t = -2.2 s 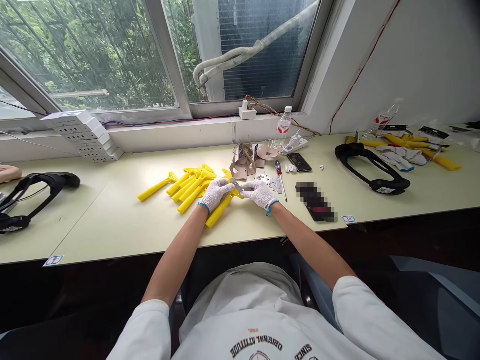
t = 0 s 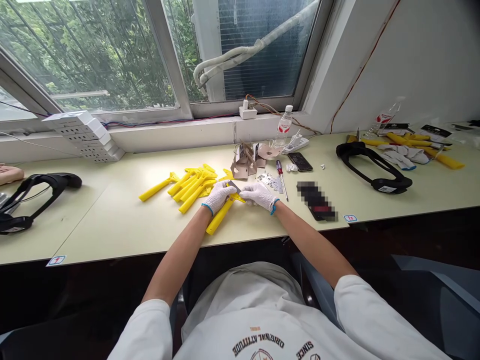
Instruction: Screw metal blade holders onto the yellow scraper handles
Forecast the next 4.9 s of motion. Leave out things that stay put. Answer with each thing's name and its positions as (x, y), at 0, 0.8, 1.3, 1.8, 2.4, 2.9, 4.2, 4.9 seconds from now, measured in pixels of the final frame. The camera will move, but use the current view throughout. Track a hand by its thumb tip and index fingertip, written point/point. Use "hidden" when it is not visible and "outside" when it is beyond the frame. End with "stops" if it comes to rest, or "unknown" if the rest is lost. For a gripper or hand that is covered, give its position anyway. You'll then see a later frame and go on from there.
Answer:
yellow scraper handle: (220, 215) (232, 208) (231, 209) (230, 209) (230, 208) (228, 210) (228, 213) (232, 211)
yellow blade clamp plate: (228, 173) (228, 173) (228, 176) (229, 179) (228, 175) (237, 184) stops
left hand: (237, 191)/(235, 191) (231, 183)/(230, 178) (228, 182)/(225, 177) (228, 184)/(228, 178) (229, 177)/(227, 172) (233, 179)/(234, 176) (235, 183)/(233, 175) (228, 177)/(227, 176)

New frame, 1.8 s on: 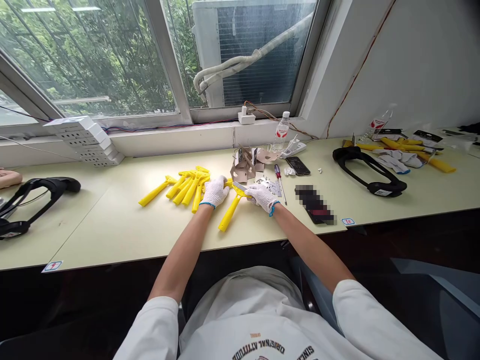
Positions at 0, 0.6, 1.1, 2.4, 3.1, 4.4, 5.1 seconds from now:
yellow blade clamp plate: (229, 183) (228, 179) (237, 188) stops
left hand: (227, 187)/(228, 182) (229, 181)/(226, 175) (232, 183)/(233, 180) (234, 186)/(233, 178) (227, 181)/(227, 180) (238, 187)/(238, 186) (237, 188)/(235, 192)

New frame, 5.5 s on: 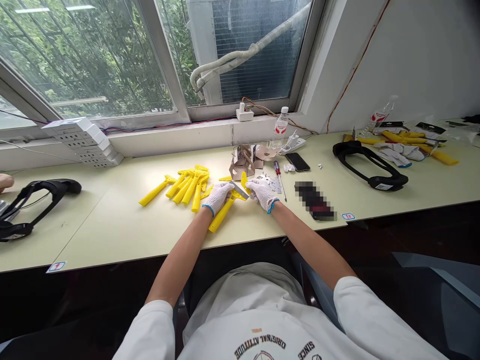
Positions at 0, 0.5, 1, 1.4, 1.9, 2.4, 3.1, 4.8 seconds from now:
yellow blade clamp plate: (245, 182) (240, 185) (238, 187) (238, 188) (238, 188) (237, 188) (240, 193) (238, 192)
left hand: (235, 187)/(232, 191) (237, 183)/(236, 190) (237, 183)/(238, 189) (237, 183)/(238, 189) (238, 185)/(238, 189) (239, 189)/(237, 191) (240, 192)/(244, 190) (237, 191)/(237, 193)

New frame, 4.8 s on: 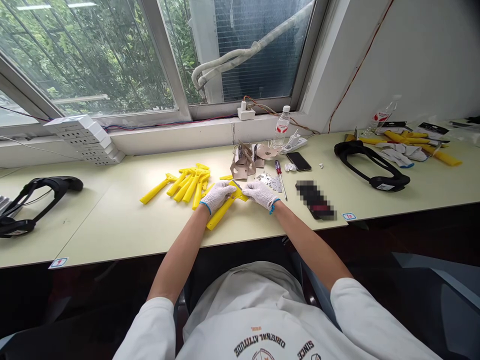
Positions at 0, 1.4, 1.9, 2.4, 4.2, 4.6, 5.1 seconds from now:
yellow blade clamp plate: (239, 191) (237, 190) (238, 185) (237, 191) (245, 203) stops
left hand: (238, 190)/(238, 192) (237, 191)/(240, 184) (236, 192)/(239, 192) (239, 198)/(233, 204) (248, 208)/(241, 212) (248, 208)/(244, 212) (248, 208)/(245, 214)

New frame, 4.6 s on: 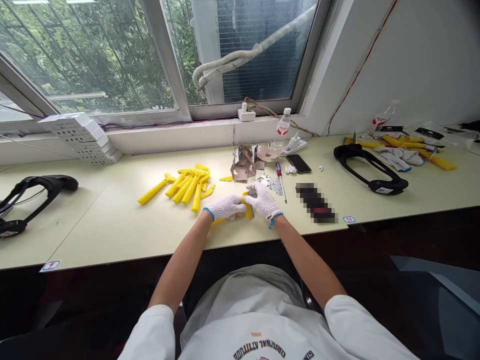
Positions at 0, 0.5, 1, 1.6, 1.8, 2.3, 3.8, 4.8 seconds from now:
yellow scraper handle: (225, 217) (225, 217) (225, 217) (224, 217) (224, 217) (223, 217) (220, 197) (228, 210)
metal scraper blade: (250, 201) (250, 201) hidden hidden hidden (249, 201) hidden (237, 178)
yellow blade clamp plate: (247, 205) (247, 205) (245, 205) (246, 205) (247, 205) (246, 204) (237, 185) (236, 182)
left hand: (248, 210)/(244, 215) (249, 211)/(245, 216) (248, 208)/(240, 215) (249, 209)/(241, 215) (249, 210)/(241, 215) (250, 209)/(245, 215) (237, 190)/(240, 184) (243, 189)/(243, 193)
right hand: (244, 195)/(246, 189) (246, 197)/(246, 191) (244, 198)/(246, 201) (247, 196)/(248, 197) (247, 196)/(248, 191) (246, 197)/(249, 197) (263, 182)/(266, 181) (254, 181)/(257, 176)

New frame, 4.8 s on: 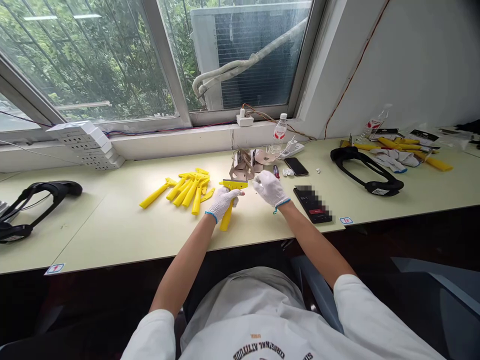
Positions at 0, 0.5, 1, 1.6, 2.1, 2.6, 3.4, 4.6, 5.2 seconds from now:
yellow scraper handle: (227, 212) (225, 218) (224, 225) stops
metal scraper blade: (235, 181) (239, 187) (239, 192) stops
yellow blade clamp plate: (235, 185) (238, 192) stops
left hand: (241, 191)/(242, 195) (245, 203)/(243, 203) (247, 208)/(240, 212) (250, 209)/(243, 210) (250, 208)/(243, 210) (251, 207)/(244, 209) (249, 207)/(242, 209) (245, 205)/(244, 208) (244, 203)/(242, 207)

